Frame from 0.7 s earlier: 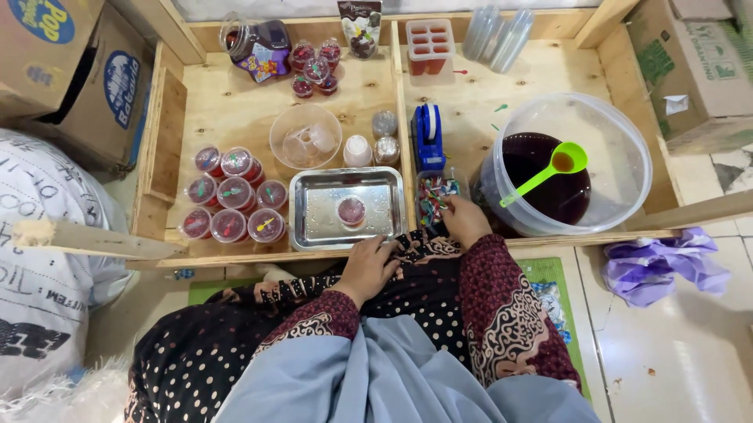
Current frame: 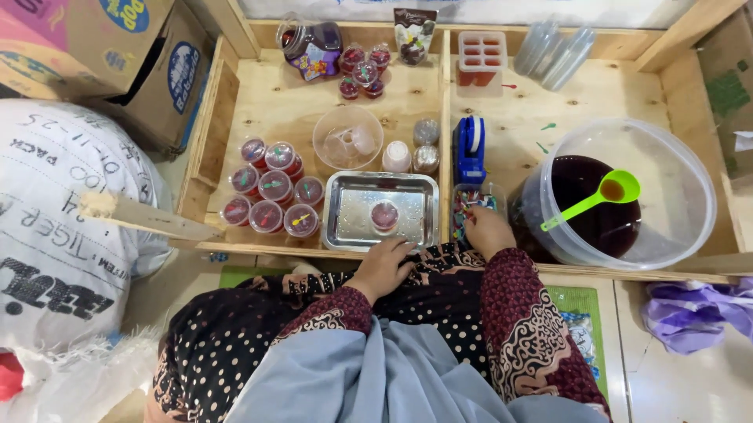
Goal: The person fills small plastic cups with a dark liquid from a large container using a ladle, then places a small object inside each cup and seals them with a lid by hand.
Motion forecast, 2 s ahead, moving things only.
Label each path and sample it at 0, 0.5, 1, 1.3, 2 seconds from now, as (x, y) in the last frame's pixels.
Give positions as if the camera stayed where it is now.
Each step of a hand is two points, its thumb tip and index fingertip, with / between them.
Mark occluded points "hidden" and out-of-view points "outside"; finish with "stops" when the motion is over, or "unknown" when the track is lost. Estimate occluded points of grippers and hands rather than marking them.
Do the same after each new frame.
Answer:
tiny plastic spoon: (468, 216) (484, 211) (477, 215) hidden hidden
left hand: (413, 264)/(416, 242) (387, 277)/(389, 257) (403, 284)/(406, 257) stops

